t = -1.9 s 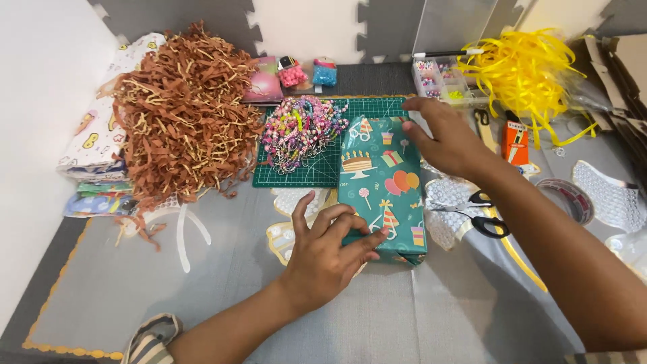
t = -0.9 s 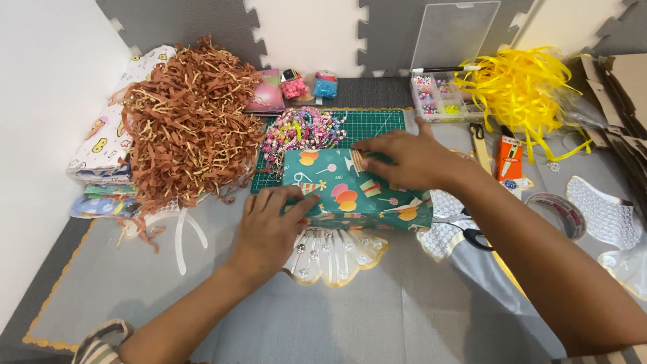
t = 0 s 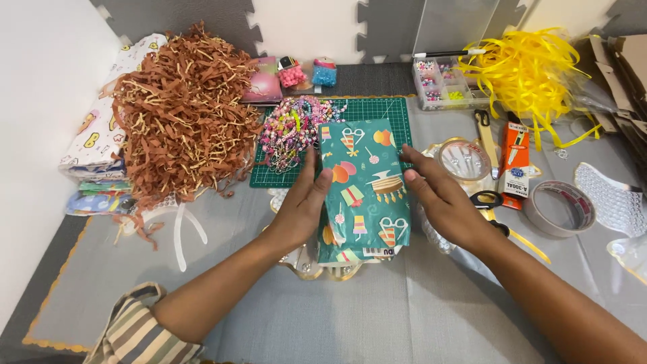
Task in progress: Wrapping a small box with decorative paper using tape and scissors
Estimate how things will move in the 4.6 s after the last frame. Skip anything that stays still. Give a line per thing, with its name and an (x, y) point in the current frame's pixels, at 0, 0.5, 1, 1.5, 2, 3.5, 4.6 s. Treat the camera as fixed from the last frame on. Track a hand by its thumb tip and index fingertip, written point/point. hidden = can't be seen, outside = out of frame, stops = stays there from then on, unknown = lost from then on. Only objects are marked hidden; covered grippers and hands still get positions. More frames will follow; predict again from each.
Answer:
box in teal birthday wrapping paper: (363, 191) (365, 193) (363, 183) (359, 189) (353, 177) (355, 166) (355, 162)
left hand: (326, 170)/(308, 146) (350, 265)/(346, 198) (338, 245)/(354, 208) (328, 254)/(352, 228) (329, 235)/(337, 234) (326, 214)/(314, 210) (336, 219)/(319, 212)
right hand: (409, 171)/(403, 148) (374, 264)/(413, 179) (393, 246)/(417, 205) (402, 250)/(409, 235) (372, 254)/(367, 223) (340, 264)/(342, 215) (330, 268)/(335, 218)

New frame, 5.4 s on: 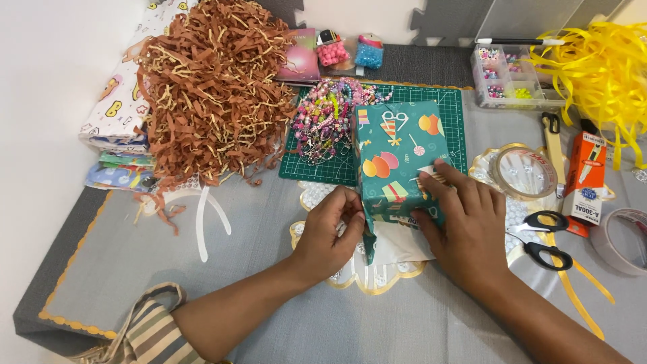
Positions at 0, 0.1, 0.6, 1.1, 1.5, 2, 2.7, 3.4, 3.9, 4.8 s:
left hand: (360, 215)/(360, 214) (363, 216)/(359, 215) (376, 208)/(353, 190) (393, 213)/(352, 177) (393, 212)/(352, 173) (386, 218)/(353, 174) (375, 222)/(353, 175) (378, 221)/(353, 176) (394, 209)/(355, 176) (402, 238)/(405, 243)
right hand: (417, 209)/(423, 178) (415, 203)/(424, 178) (416, 210)/(422, 183) (410, 216)/(418, 188) (397, 220)/(417, 186) (393, 221)/(421, 189) (373, 232)/(422, 191) (378, 247)/(424, 191) (377, 249)/(424, 191) (447, 220)/(436, 182)

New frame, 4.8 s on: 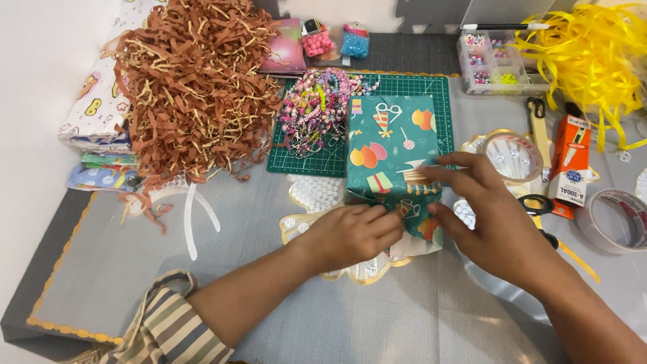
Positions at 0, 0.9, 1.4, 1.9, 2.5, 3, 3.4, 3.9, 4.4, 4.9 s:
box in teal birthday wrapping paper: (393, 158) (403, 159) (404, 156) (403, 149) (402, 150) (402, 147) (402, 147) (403, 148) (401, 146) (401, 142)
left hand: (390, 227)/(393, 232) (383, 225)/(418, 210) (382, 227)/(412, 214) (386, 223)/(402, 213) (392, 231)/(399, 217) (397, 250)/(396, 222) (395, 257)/(384, 235) (401, 255)/(383, 255) (390, 257)/(393, 230) (388, 259)/(389, 230)
right hand: (433, 208)/(421, 170) (433, 248)/(456, 261) (451, 219)/(434, 204) (458, 195)/(441, 194) (429, 211)/(414, 211) (415, 203)/(415, 201) (409, 201)/(408, 197) (410, 213)/(401, 197) (401, 213)/(397, 200) (407, 200)/(452, 139)

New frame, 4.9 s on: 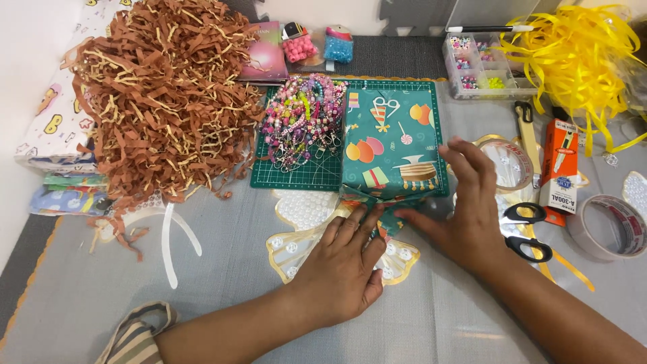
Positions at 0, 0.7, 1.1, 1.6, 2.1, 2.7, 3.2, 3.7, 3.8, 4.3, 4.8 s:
box in teal birthday wrapping paper: (390, 153) (389, 153) (391, 152) (390, 149) (388, 151) (388, 151) (389, 150) (385, 173) (383, 167) stops
left hand: (380, 274)/(381, 244) (377, 279)/(379, 251) (378, 279)/(387, 222) (388, 267)/(386, 216) (386, 261)/(386, 228) (384, 261)/(377, 222) (390, 260)/(366, 212) (398, 284)/(366, 247) (397, 285)/(371, 236) (362, 266)/(366, 245) (359, 270)/(373, 244)
right hand: (398, 212)/(443, 150) (421, 192)/(416, 161) (426, 192)/(432, 170) (410, 234)/(401, 229) (409, 244)/(390, 217) (405, 241)/(382, 219) (410, 242)/(381, 215) (410, 254)/(384, 241) (405, 249)/(381, 230) (409, 242)/(390, 237) (403, 250)/(390, 241)

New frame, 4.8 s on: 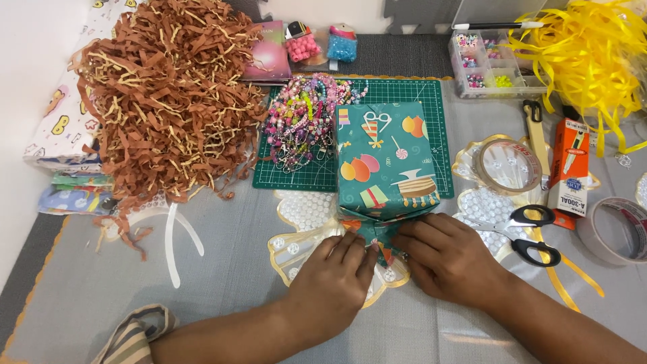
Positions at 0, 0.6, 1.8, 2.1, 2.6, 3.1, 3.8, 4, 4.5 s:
black-handled scissors: (517, 230) (517, 230) (517, 230) (517, 230) (517, 230) (517, 230) (516, 233) (509, 235) (509, 250)
left hand: (360, 272)/(375, 246) (377, 289)/(384, 268) (405, 328)/(398, 241) (404, 327)/(396, 238) (406, 325)/(396, 239) (405, 327)/(394, 243) (406, 322)/(400, 245) (402, 319)/(398, 245) (405, 328)/(417, 257)
right hand: (405, 252)/(392, 243) (387, 252)/(390, 245) (424, 272)/(389, 244) (434, 255)/(421, 220) (430, 255)/(404, 230) (416, 255)/(402, 226) (521, 236)/(521, 219) (520, 243)/(518, 219) (524, 266)/(522, 246)

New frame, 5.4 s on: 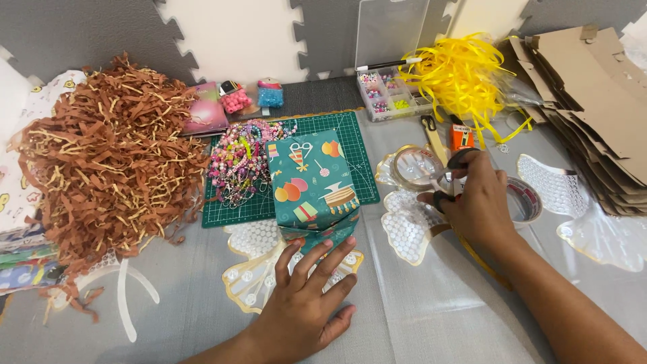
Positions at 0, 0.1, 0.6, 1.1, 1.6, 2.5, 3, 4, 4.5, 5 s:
black-handled scissors: (448, 184) (447, 183) (450, 204) (431, 306) (420, 317) (413, 314) (412, 310) (416, 304) (415, 306) (411, 292)
narrow roll of clear tape: (416, 167) (416, 168) (405, 175) (370, 244) (370, 255) (368, 253) (369, 251) (369, 244) stops
left hand: (353, 306)/(350, 282) (353, 305)/(349, 283) (347, 288)/(348, 269) (336, 290)/(344, 264) (338, 288)/(350, 287) (342, 289)/(351, 284) (343, 291)/(349, 284) (335, 284)/(331, 275) (332, 280)/(319, 262) (328, 271)/(310, 250)
right hand: (422, 202)/(456, 162) (431, 196)/(452, 168) (415, 208)/(458, 193) (387, 291)/(431, 272) (380, 294)/(404, 289) (376, 291)/(377, 286) (375, 289)/(386, 289) (378, 290)/(398, 279) (374, 289)/(372, 281) (376, 287)/(406, 264)

